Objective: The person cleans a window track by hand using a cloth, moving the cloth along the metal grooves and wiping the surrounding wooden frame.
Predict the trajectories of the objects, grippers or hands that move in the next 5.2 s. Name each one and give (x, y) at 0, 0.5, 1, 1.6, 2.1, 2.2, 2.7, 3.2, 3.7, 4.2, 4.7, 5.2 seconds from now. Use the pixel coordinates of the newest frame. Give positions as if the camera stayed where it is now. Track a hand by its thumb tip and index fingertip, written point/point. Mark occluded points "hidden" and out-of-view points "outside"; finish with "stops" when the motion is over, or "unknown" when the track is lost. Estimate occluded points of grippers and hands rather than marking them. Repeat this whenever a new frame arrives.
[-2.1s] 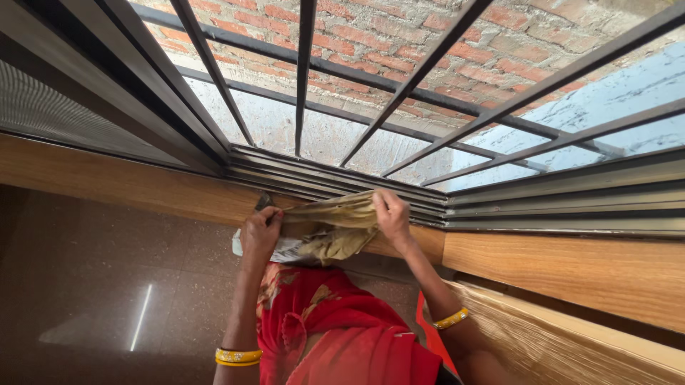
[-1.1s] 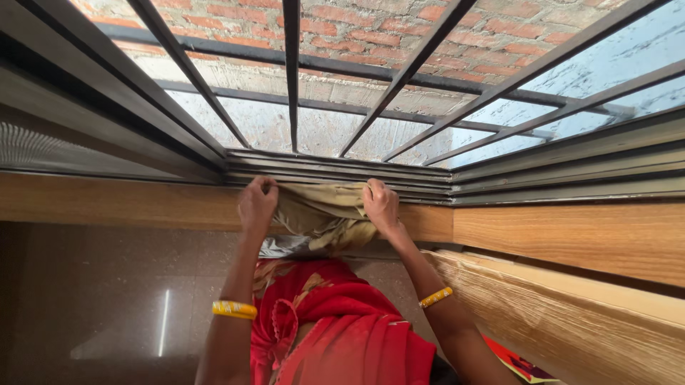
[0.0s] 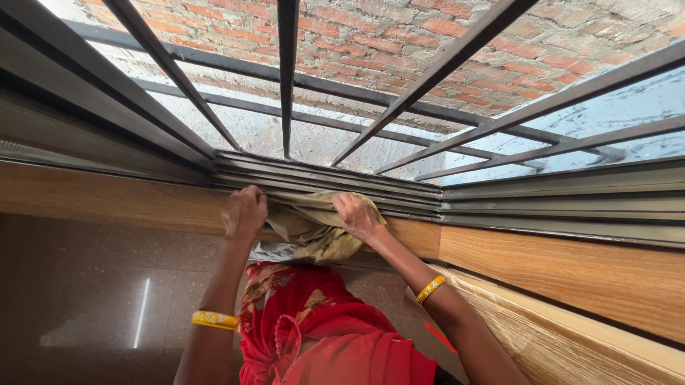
khaki cleaning cloth: (318, 222) (312, 218) (315, 217) (313, 218) (313, 217) (313, 219) (317, 221) (320, 223) (330, 226) (312, 220) (316, 210) (297, 205)
left hand: (264, 196)/(260, 197) (260, 179)/(254, 176) (265, 189)/(268, 176) (257, 173)/(261, 176) (264, 181)/(268, 181) (266, 179)/(267, 180) (283, 184)/(284, 185) (279, 179)/(279, 176) (292, 189)/(292, 185) (266, 185)/(268, 178) (254, 183)/(242, 176) (236, 169)/(237, 170)
right hand: (345, 201)/(338, 202) (344, 187)/(345, 187) (347, 198)/(338, 188) (339, 185)/(342, 189) (338, 192)/(342, 193) (336, 195)/(343, 196) (341, 200)/(339, 198) (325, 199)/(320, 188) (316, 195)/(319, 194) (322, 196)/(326, 197) (270, 169)/(271, 169) (247, 149)/(249, 152)

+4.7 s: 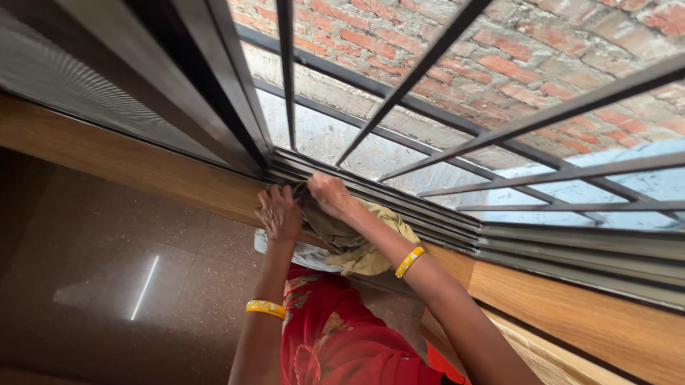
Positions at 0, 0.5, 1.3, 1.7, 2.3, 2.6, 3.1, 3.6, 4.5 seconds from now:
khaki cleaning cloth: (353, 235) (334, 226) (339, 229) (337, 233) (327, 227) (336, 225) (334, 230) (347, 236) (329, 230)
left hand: (298, 201)/(288, 193) (282, 184)/(281, 184) (286, 191)/(275, 175) (276, 188)/(265, 168) (282, 187)/(269, 171) (298, 196)/(291, 176) (289, 187)/(277, 178) (300, 205)/(296, 190) (273, 193)/(271, 167)
right hand: (314, 188)/(315, 189) (295, 167)/(297, 169) (284, 165)/(291, 166) (281, 171)/(282, 166) (277, 165)/(278, 163) (295, 163)/(295, 162) (285, 169)/(286, 169) (301, 180)/(301, 178) (292, 189)/(286, 181)

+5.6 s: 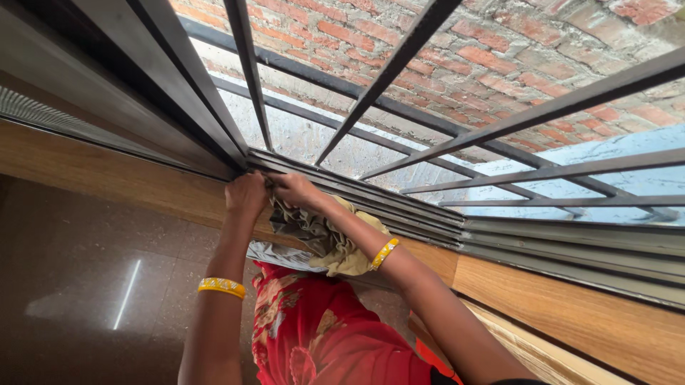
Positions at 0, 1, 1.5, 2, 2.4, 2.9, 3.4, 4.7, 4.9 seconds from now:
khaki cleaning cloth: (325, 236) (323, 239) (316, 242) (312, 243) (323, 243) (317, 241) (330, 243) (382, 260) (385, 260)
left hand: (263, 181)/(258, 184) (270, 198)/(269, 197) (268, 203)/(265, 200) (279, 203)/(272, 204) (312, 213)/(307, 215) (302, 211)/(299, 209) (339, 225)/(339, 224) (377, 232)/(375, 227) (384, 234)/(380, 232)
right hand: (278, 192)/(268, 176) (316, 204)/(317, 202) (327, 215)/(323, 211) (329, 217)/(328, 216) (370, 225)/(368, 226) (347, 221)/(343, 216) (377, 226)/(376, 227) (411, 243)/(406, 234) (418, 245)/(414, 236)

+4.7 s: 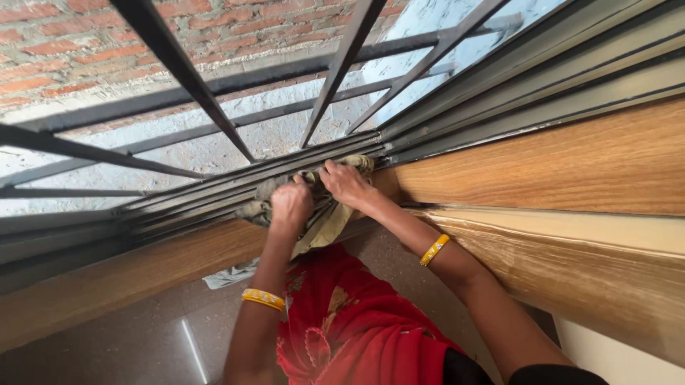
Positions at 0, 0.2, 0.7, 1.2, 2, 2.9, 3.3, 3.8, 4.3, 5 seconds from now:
khaki cleaning cloth: (319, 209) (321, 207) (319, 206) (316, 198) (323, 193) (327, 201) (309, 199) (278, 203) (241, 207) (255, 217)
left hand: (297, 187)/(294, 184) (306, 185)/(301, 185) (312, 178)/(305, 180) (305, 170)/(299, 175) (300, 170)/(300, 169) (276, 184)/(275, 183) (252, 184)/(255, 181) (217, 199)/(203, 195) (197, 200)/(187, 183) (187, 196)/(183, 197)
right hand: (336, 177)/(328, 172) (343, 175)/(335, 169) (350, 173)/(349, 156) (340, 188)/(346, 168) (343, 171)/(355, 151) (312, 190)/(323, 169) (275, 185)/(288, 167) (240, 186)/(249, 179) (245, 172)/(246, 182) (212, 191)/(213, 190)

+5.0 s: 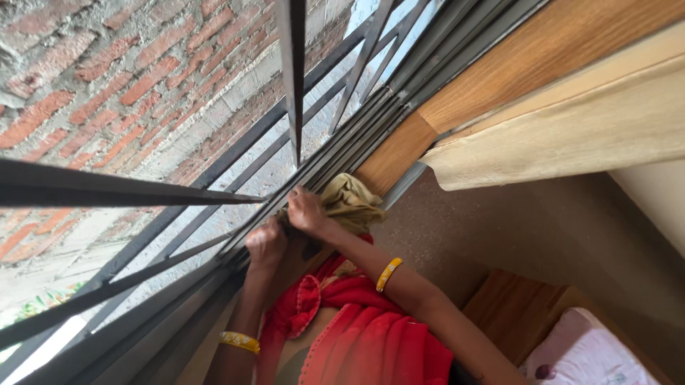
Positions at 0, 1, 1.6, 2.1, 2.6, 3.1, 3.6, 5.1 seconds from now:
khaki cleaning cloth: (338, 206) (308, 193) (294, 214) (301, 224) (305, 224) (301, 224) (301, 213) (287, 208)
left hand: (279, 218)/(276, 221) (315, 209)/(312, 191) (266, 221)/(261, 209) (233, 191)/(236, 183) (243, 178)/(252, 166) (254, 171)/(251, 162) (267, 165)/(259, 146) (246, 170)/(231, 149)
right hand: (294, 205)/(294, 203) (293, 201)/(293, 183) (280, 175)/(278, 175) (255, 176)/(253, 181) (249, 183)/(250, 179) (298, 188)/(294, 185) (283, 142)/(296, 152) (215, 89)/(210, 85)

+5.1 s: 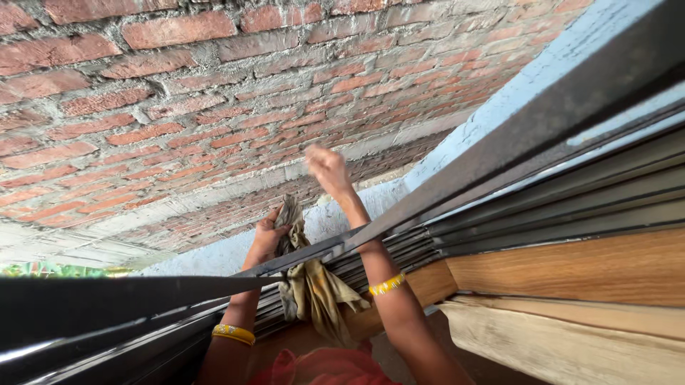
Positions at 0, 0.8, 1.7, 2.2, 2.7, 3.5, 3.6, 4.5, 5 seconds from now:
khaki cleaning cloth: (308, 276) (315, 273) (315, 266) (308, 263) (311, 261) (315, 268) (315, 271) (314, 259) (315, 260)
left hand: (292, 227)/(289, 205) (294, 229)/(295, 204) (294, 198)/(294, 197) (273, 187)/(279, 185) (269, 192)/(273, 193) (289, 204)/(295, 193) (291, 194)/(300, 189) (291, 190)/(301, 181) (290, 194)/(287, 190)
right hand: (308, 163)/(305, 157) (309, 186)/(314, 172) (304, 204)/(306, 198) (312, 196)/(312, 196) (320, 194)/(316, 191) (305, 196)/(300, 196) (303, 189)/(295, 193) (322, 191)/(324, 181) (339, 183)/(336, 182)

